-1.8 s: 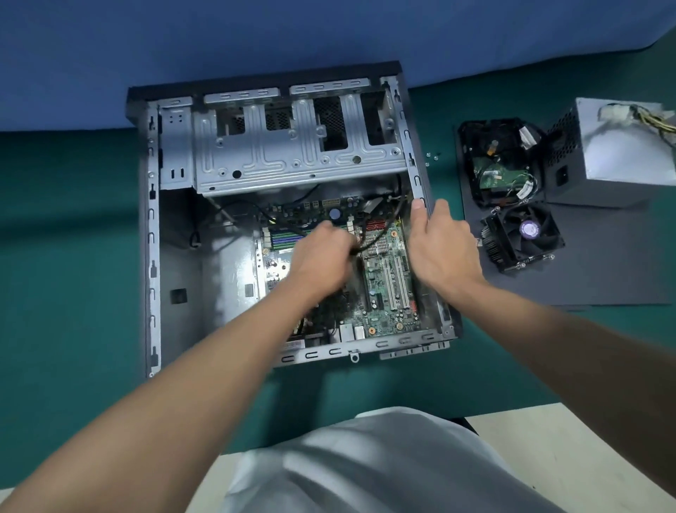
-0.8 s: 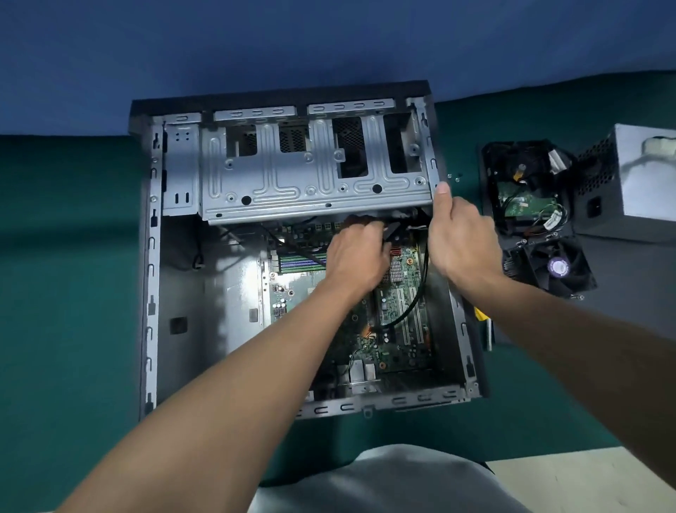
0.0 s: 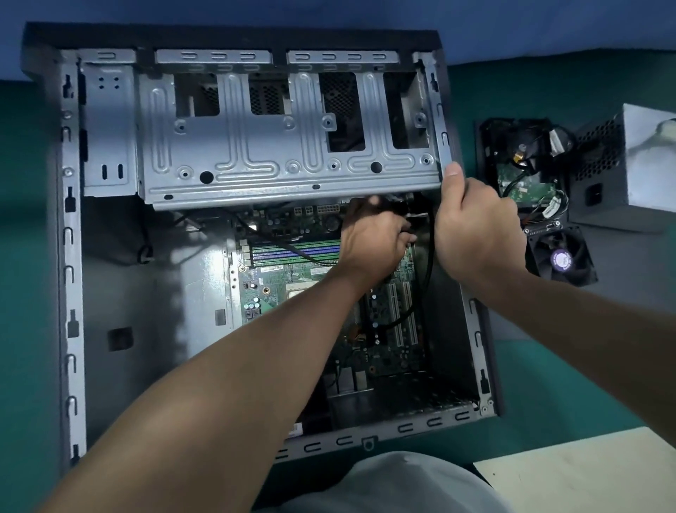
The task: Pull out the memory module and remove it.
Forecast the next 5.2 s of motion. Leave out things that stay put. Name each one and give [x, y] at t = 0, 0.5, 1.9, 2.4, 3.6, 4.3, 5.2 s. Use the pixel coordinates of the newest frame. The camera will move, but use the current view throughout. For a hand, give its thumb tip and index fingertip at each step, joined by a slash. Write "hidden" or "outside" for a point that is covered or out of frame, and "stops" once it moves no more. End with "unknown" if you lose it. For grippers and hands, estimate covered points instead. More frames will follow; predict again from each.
black cable with white tag: [285, 245] [285, 245] [285, 245] [285, 245] [285, 245] [220, 254] [189, 309]
black cable with yellow connector: hidden hidden [400, 233] [394, 261] stops
left hand: [408, 228]/[404, 231] [411, 225]/[397, 243] [376, 246]/[390, 228] [385, 215]/[381, 219] [387, 198]/[385, 206] [216, 285]/[204, 266] [253, 287]/[260, 266]
right hand: [455, 157]/[444, 205] [455, 158]/[446, 201] [456, 156]/[445, 203] [453, 158]/[445, 206] [455, 162]/[452, 207] [460, 165]/[476, 171] [351, 237]/[336, 232]

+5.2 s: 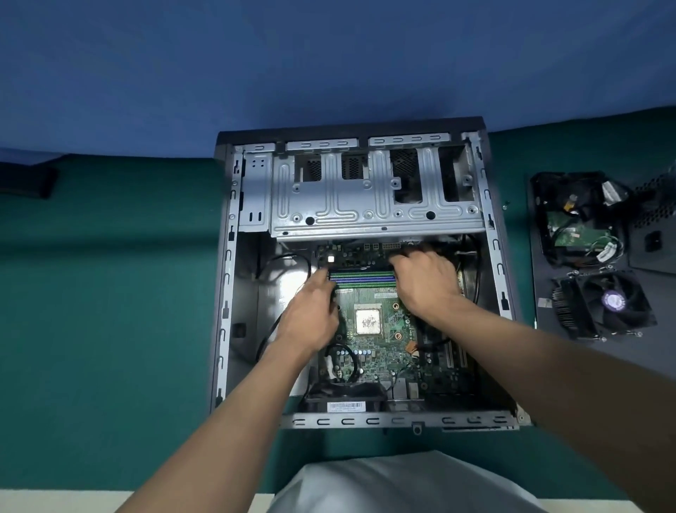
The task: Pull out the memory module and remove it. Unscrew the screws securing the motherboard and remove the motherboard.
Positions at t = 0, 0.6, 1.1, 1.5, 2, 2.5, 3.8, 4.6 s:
green memory module: [364, 272] [387, 261] [538, 289] [521, 270] stops
slim silver screwdriver: [543, 353] [543, 353] [543, 353] [543, 353] [543, 353] [529, 350] [420, 338] [406, 293]
left hand: [329, 303]/[335, 288] [386, 326]/[382, 313] [432, 337]/[421, 299] [433, 335]/[421, 298] [428, 337]/[419, 299] [426, 341]/[419, 300] [347, 348]/[339, 357] [428, 345]/[413, 364]
right hand: [409, 269]/[397, 264] [441, 283]/[434, 269] [545, 322]/[541, 320] [537, 316]/[534, 301] [529, 362]/[544, 353] [509, 377]/[531, 361] [436, 343]/[427, 333] [414, 297]/[420, 305]

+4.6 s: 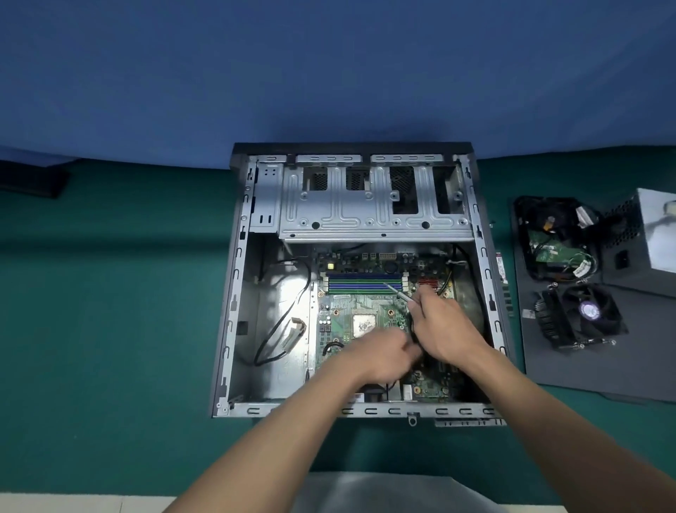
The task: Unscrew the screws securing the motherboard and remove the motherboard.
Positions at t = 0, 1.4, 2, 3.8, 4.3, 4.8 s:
left hand: [422, 345]/[408, 364] [262, 290]/[236, 232] [261, 302]/[235, 234] [251, 310]/[228, 235] stops
right hand: [409, 301]/[415, 308] [357, 256]/[354, 268] [341, 249]/[347, 270] [323, 246]/[324, 259] [321, 250]/[320, 252] [331, 251]/[341, 266]

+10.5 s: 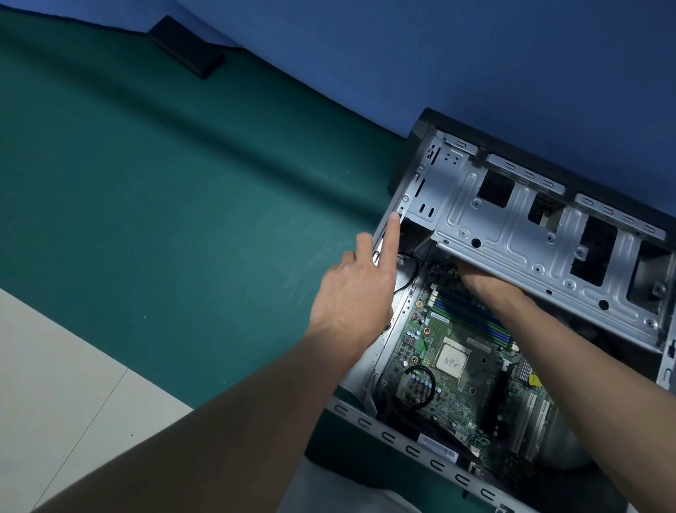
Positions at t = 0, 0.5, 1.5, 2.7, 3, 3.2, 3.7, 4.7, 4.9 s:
slim silver screwdriver: hidden hidden [427, 325] [408, 271] [408, 272] [424, 293] [642, 401] [594, 392] [584, 398]

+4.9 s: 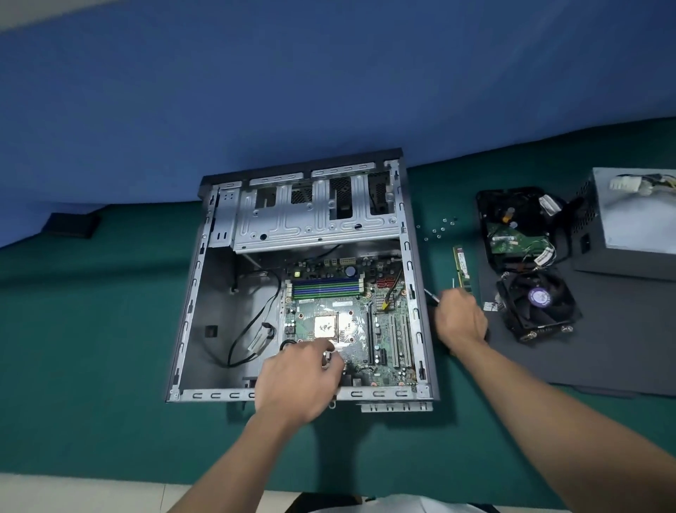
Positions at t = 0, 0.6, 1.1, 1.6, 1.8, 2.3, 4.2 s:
slim silver screwdriver: [434, 297] [412, 251] hidden hidden hidden hidden hidden
left hand: [333, 349]/[330, 350] [234, 326]/[204, 280] [215, 307]/[181, 271] stops
right hand: [452, 306]/[444, 306] [413, 226]/[408, 254] [342, 255]/[346, 262] [377, 260]/[372, 276] [376, 260]/[373, 273] [375, 249]/[369, 257] [366, 246]/[384, 241]

